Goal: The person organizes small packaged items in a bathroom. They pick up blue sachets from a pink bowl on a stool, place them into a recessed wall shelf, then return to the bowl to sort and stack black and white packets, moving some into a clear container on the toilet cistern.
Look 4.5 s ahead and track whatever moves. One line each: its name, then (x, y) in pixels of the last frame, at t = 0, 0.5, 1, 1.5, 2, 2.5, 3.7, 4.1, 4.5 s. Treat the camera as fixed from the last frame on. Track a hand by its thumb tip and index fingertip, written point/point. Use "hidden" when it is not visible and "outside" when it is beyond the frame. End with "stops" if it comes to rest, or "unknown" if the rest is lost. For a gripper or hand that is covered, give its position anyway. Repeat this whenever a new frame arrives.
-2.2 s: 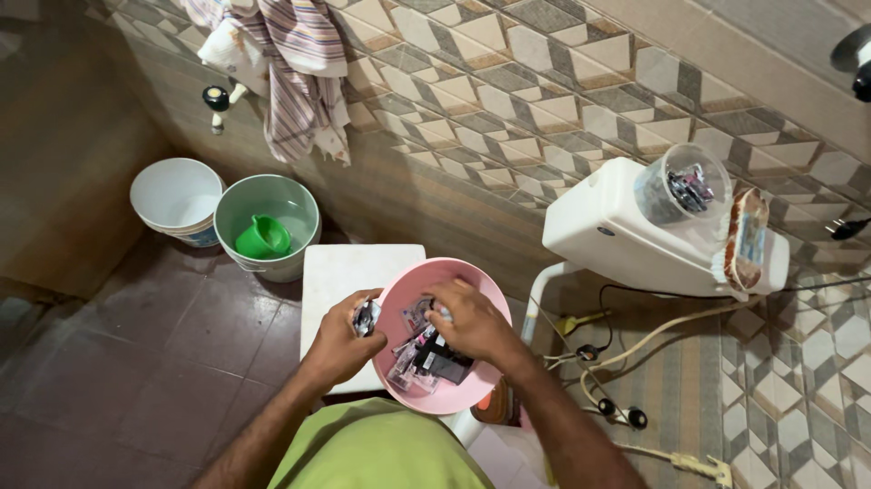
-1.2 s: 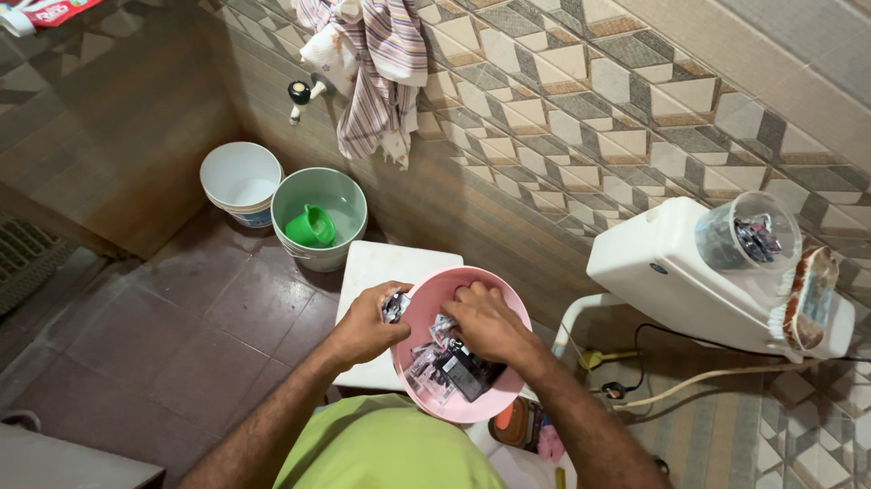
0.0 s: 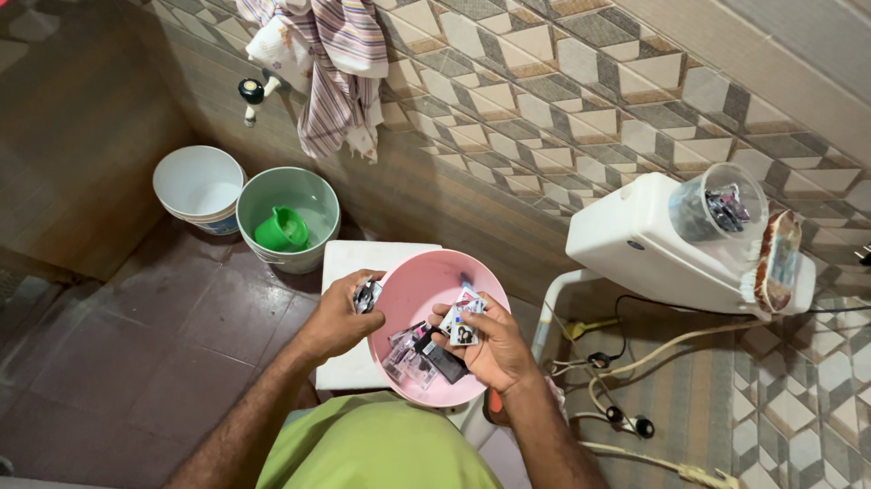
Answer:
pink plastic bowl: (438, 327) (437, 331) (448, 335) (450, 339) (450, 337) (454, 338) (450, 328) stops
stack of white and blue sachets: (461, 319) (470, 324) (468, 302) (467, 280) (480, 313) (457, 321) (446, 322) (482, 326) (481, 324)
black packets: (444, 359) (444, 359) (452, 361) (441, 291) (450, 297) (453, 289) stops
left hand: (381, 316)/(392, 284) (381, 317)/(393, 285) (391, 318)/(403, 289) stops
right hand: (465, 313)/(460, 297) (480, 316)/(472, 300) (468, 338)/(452, 326) (468, 285)/(465, 268) (477, 339)/(467, 328) (452, 332)/(449, 313) (460, 342)/(456, 331) (464, 335)/(463, 325) (490, 306)/(475, 291)

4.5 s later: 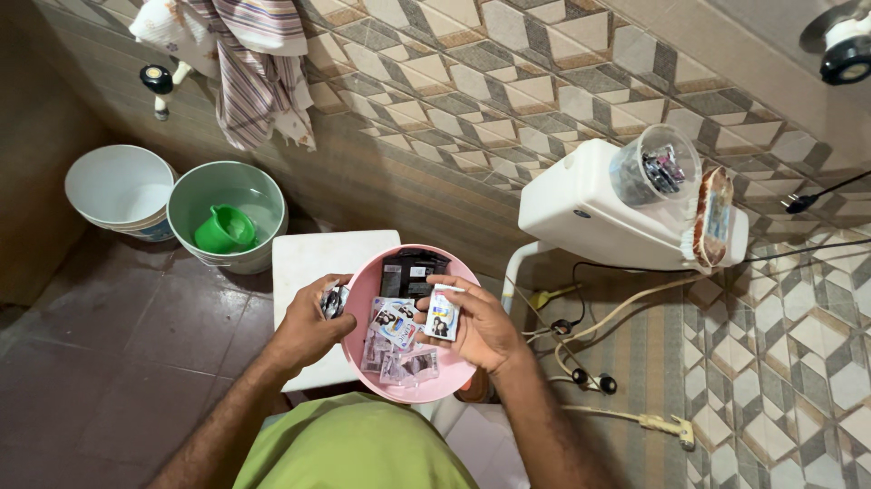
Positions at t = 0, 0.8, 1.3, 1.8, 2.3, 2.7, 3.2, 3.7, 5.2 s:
pink plastic bowl: (411, 323) (410, 323) (413, 322) (412, 323) (412, 325) (412, 328) (413, 326) (407, 329) (462, 284)
bunch of dark and silver sachets: (333, 300) (329, 299) (339, 302) (335, 307) (338, 307) (338, 308) (340, 306) (331, 306) (389, 280)
stack of white and blue sachets: (442, 314) (475, 297) hidden hidden hidden hidden hidden (440, 319) hidden
thin light blue plastic piece: (448, 298) (448, 298) (470, 291) hidden hidden hidden hidden hidden hidden
left hand: (351, 319)/(359, 288) (347, 320)/(354, 286) (357, 323)/(357, 284) (355, 326)/(355, 287) (355, 328)/(352, 287) (356, 329)/(355, 290) (358, 327)/(359, 289) (349, 325)/(351, 288) (414, 291)/(397, 256)
right hand: (450, 295)/(434, 280) (461, 302)/(462, 293) (444, 309)/(443, 297) (447, 303)/(448, 273) (446, 310)/(446, 273) (442, 316)/(441, 304) (444, 313)/(441, 296) (436, 324)/(439, 305) (518, 273)/(518, 272)

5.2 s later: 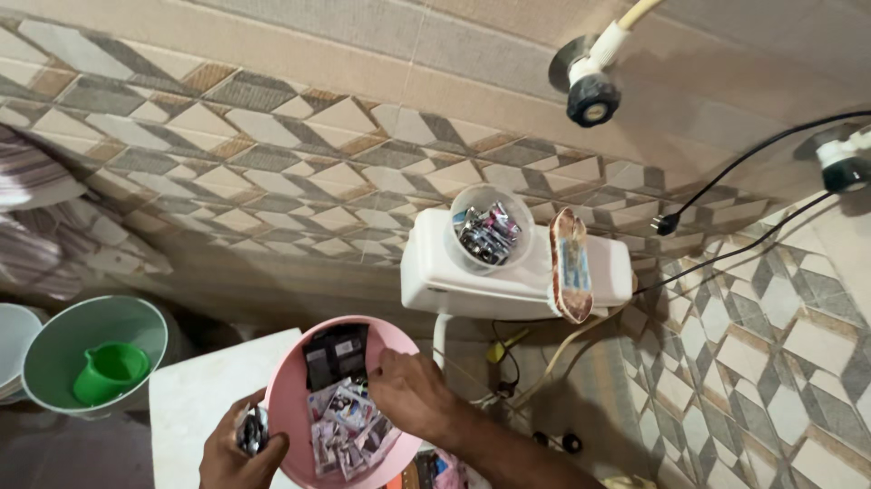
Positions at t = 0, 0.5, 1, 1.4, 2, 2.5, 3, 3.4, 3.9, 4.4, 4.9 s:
pink plastic bowl: (346, 403) (343, 412) (366, 394) (373, 405) (369, 386) (352, 393) (365, 390) (364, 398) (313, 429) (270, 458) (281, 462)
bunch of dark and silver sachets: (252, 429) (251, 442) (271, 408) (278, 404) (271, 397) (256, 414) (267, 406) (266, 423) (208, 459) (165, 484) (175, 484)
stack of white and blue sachets: hidden hidden hidden hidden hidden hidden hidden (433, 380) (353, 425) (308, 448) (306, 445)
thin light blue plastic piece: hidden (393, 449) (409, 424) (415, 440) (445, 339) (461, 216) (477, 207) stops
left hand: (282, 435)/(263, 395) (284, 422)/(273, 389) (304, 418)/(292, 380) (303, 418)/(300, 379) (299, 403)/(289, 371) (281, 422)/(271, 389) (294, 418)/(285, 384) (296, 433)/(287, 394) (238, 467)/(231, 425) outside/(190, 450) outside/(197, 450)
right hand: (387, 387)/(388, 385) (396, 422)/(401, 418) (413, 404)/(416, 404) (434, 423)/(429, 421) (459, 335)/(450, 320) (476, 199)/(474, 201) (492, 197)/(495, 174) (415, 369)/(410, 338) (329, 425)/(325, 383) (310, 451)/(297, 415) (276, 470)/(293, 437)

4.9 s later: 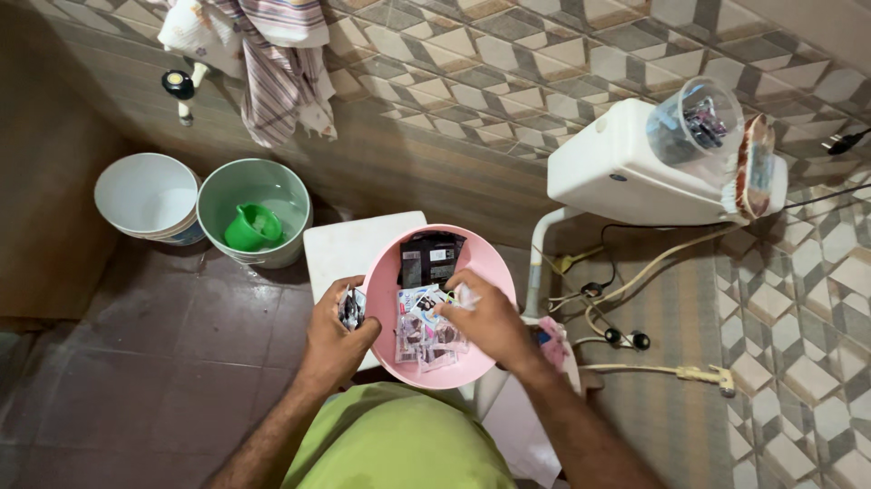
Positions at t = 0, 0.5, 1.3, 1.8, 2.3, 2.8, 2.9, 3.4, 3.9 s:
stack of white and blue sachets: (464, 296) (463, 292) (484, 275) (497, 264) (469, 278) (450, 300) (451, 300) (502, 258) (482, 295)
right hand: (438, 312)/(450, 288) (444, 305)/(447, 285) (477, 289)/(467, 281) (494, 280)/(480, 268) (454, 301)/(453, 281) (456, 316)/(451, 284) (458, 308)/(446, 280) (486, 253)/(498, 245) (488, 249)/(477, 253)

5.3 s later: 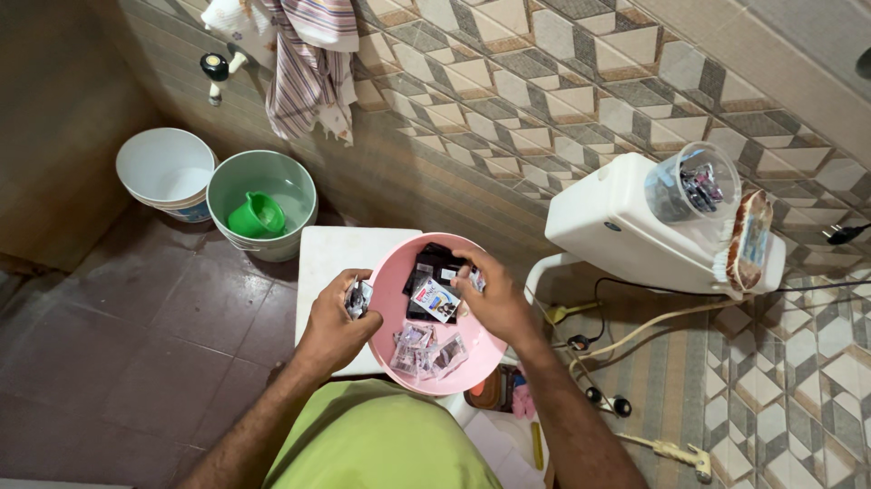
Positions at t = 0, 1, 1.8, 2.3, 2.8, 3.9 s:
stack of white and blue sachets: (474, 280) (473, 300) (453, 402) (430, 346) (454, 311) (452, 286)
right hand: (453, 284)/(453, 255) (457, 294)/(452, 274) (427, 414)/(432, 387) (423, 359)/(413, 338) (444, 319)/(448, 300) (448, 289)/(452, 264)

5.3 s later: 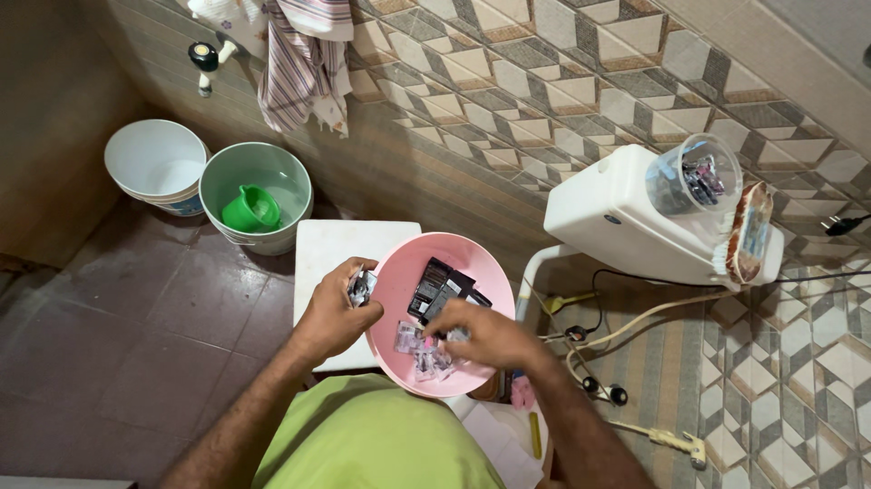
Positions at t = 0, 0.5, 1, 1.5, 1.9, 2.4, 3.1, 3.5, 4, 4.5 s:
stack of white and blue sachets: (456, 334) (447, 312) (437, 287) (418, 315) (398, 306) (405, 303) (459, 321) (432, 358) (458, 329) (431, 338)
right hand: (447, 350)/(432, 336) (451, 353)/(437, 344) (427, 315)/(429, 297) (427, 326)/(404, 304) (407, 330)/(387, 325) (411, 327)/(393, 320) (449, 297)/(455, 289) (416, 376)/(420, 363) (436, 342)/(439, 328) (426, 347)/(427, 331)

